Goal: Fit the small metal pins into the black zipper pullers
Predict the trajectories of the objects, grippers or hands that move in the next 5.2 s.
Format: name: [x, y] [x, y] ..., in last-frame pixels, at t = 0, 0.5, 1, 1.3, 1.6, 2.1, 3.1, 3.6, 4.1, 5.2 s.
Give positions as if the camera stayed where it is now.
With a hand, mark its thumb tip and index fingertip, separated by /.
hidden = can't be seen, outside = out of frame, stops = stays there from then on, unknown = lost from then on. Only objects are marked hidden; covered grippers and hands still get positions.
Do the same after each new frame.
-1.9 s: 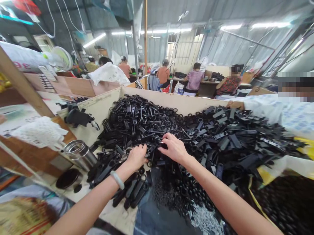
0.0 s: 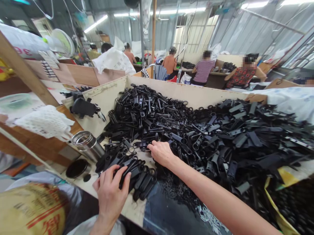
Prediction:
black zipper puller: hidden [177, 144] outside [178, 217] [168, 211] [164, 201] [168, 218] [189, 224] [188, 229] [173, 225]
small black ring insert: hidden hidden hidden [194, 191] [193, 201] [192, 216] [193, 220] [194, 222] [193, 229] [175, 217]
left hand: [127, 172]/[127, 167] [161, 186]/[161, 189] [199, 229]/outside [183, 211]/[188, 203] [171, 199]/[174, 196] [168, 202]/[164, 200] [164, 225]/[167, 224] [196, 227]/[191, 212] outside/[196, 225] [182, 234]/[175, 222]
right hand: [152, 150]/[149, 150] [181, 148]/[178, 144] outside [188, 192]/[184, 189] [176, 181]/[178, 181] [198, 214]/[190, 208] unknown

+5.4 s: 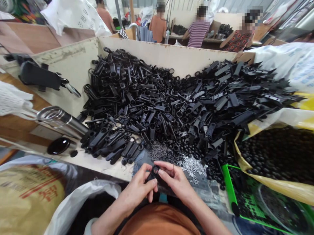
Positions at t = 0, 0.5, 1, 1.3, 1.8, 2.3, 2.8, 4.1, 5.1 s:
black zipper puller: [153, 175] [153, 179] [150, 181] [151, 184] [149, 161] [149, 162] [149, 176] [147, 167] [153, 172]
small black ring insert: [155, 170] [156, 177] hidden hidden hidden hidden hidden [149, 162] [154, 166]
small metal pin: hidden hidden hidden hidden hidden hidden [159, 176] [159, 166] [161, 171]
left hand: [159, 179]/[156, 174] [154, 187]/[157, 180] [156, 187]/[156, 180] [159, 190]/[156, 184] [150, 162]/[151, 164] [152, 163]/[150, 168] [157, 175]/[157, 179] [159, 163]/[155, 171] [164, 169]/[160, 175]
right hand: [158, 171]/[153, 164] [158, 176]/[155, 174] [155, 175]/[152, 174] [155, 179]/[152, 177] [172, 166]/[169, 168] [164, 162]/[161, 163] [160, 168]/[159, 178] [162, 165]/[159, 167] [168, 174]/[163, 161]

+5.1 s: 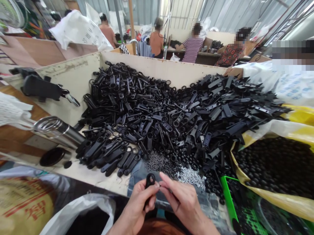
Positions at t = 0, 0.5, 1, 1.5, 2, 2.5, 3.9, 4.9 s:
black zipper puller: [150, 185] [155, 177] [161, 190] [162, 182] [162, 180] [159, 178] [159, 183] [157, 169]
small black ring insert: [151, 178] hidden hidden hidden hidden [161, 174] [160, 181] [158, 179]
small metal pin: [158, 185] [164, 180] [171, 178] hidden hidden hidden hidden hidden
left hand: [161, 181]/[157, 189] [165, 175]/[158, 182] [169, 178]/[167, 181] [167, 190]/[166, 175] [164, 186]/[163, 178] [164, 177]/[163, 186] [165, 184]/[161, 181] [161, 166]/[158, 159]
right hand: [165, 187]/[160, 174] [169, 182]/[165, 180] [175, 179]/[172, 179] [170, 183]/[167, 184] [171, 185]/[164, 185] [173, 192]/[166, 176] [162, 193]/[161, 193] [185, 146]/[181, 147]

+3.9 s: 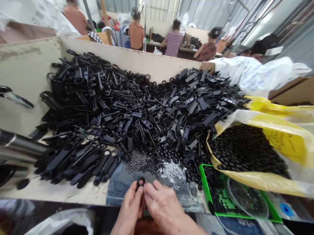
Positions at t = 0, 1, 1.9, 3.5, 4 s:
black zipper puller: [140, 185] [136, 171] hidden [119, 173] [126, 175]
small black ring insert: [141, 182] [137, 181] hidden [116, 162] [127, 167]
left hand: [146, 185]/[143, 182] [140, 168]/[138, 160] unknown
right hand: [144, 194]/[143, 194] [164, 143]/[162, 144] [150, 186]/[144, 178] unknown

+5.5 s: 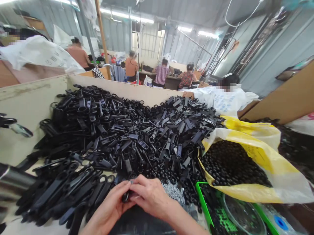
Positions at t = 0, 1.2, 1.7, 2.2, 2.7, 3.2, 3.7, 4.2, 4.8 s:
black zipper puller: [128, 192] outside [75, 233] [141, 214] [141, 219] [142, 221] [142, 217] [138, 209] [142, 211]
small black ring insert: hidden [137, 215] [137, 232] [147, 213] [146, 213] [147, 214] [147, 211] [148, 207] [146, 209]
left hand: [134, 182]/[134, 182] outside [98, 216]/[88, 206] [145, 216]/[148, 207] [147, 220]/[150, 208] [147, 223]/[151, 210] [148, 219]/[151, 206] [141, 209]/[143, 200] [148, 211]/[150, 202]
right hand: [136, 193]/[130, 189] [139, 207]/[138, 213] [138, 220]/[135, 227] [153, 207]/[147, 209] [152, 212]/[146, 210] [153, 213]/[147, 211] [151, 206]/[146, 205] [150, 206]/[147, 198] [149, 207]/[145, 202]

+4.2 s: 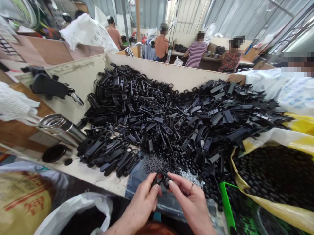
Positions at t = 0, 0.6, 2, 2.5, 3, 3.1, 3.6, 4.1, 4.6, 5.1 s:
black zipper puller: [156, 181] [160, 184] [151, 191] [149, 196] [150, 196] [148, 193] [150, 177] [141, 178] [146, 180] [152, 180]
small black ring insert: [167, 183] [164, 184] [154, 185] [153, 188] [154, 190] [151, 188] [147, 180] [143, 173] [148, 176] [154, 176]
left hand: [159, 182]/[161, 176] [166, 186]/[167, 180] [158, 199]/[155, 191] [157, 198]/[151, 187] [156, 200]/[152, 190] [151, 196]/[150, 189] [150, 180]/[152, 182] [153, 176]/[149, 183] [159, 179]/[155, 187] [163, 182]/[159, 187]
right hand: [169, 183]/[167, 175] [167, 183]/[164, 178] [157, 180]/[151, 178] [154, 190]/[150, 182] [155, 193]/[150, 184] [157, 195]/[153, 180] [169, 178]/[166, 181] [160, 173]/[158, 179] [158, 180]/[155, 184] [164, 184]/[160, 186]

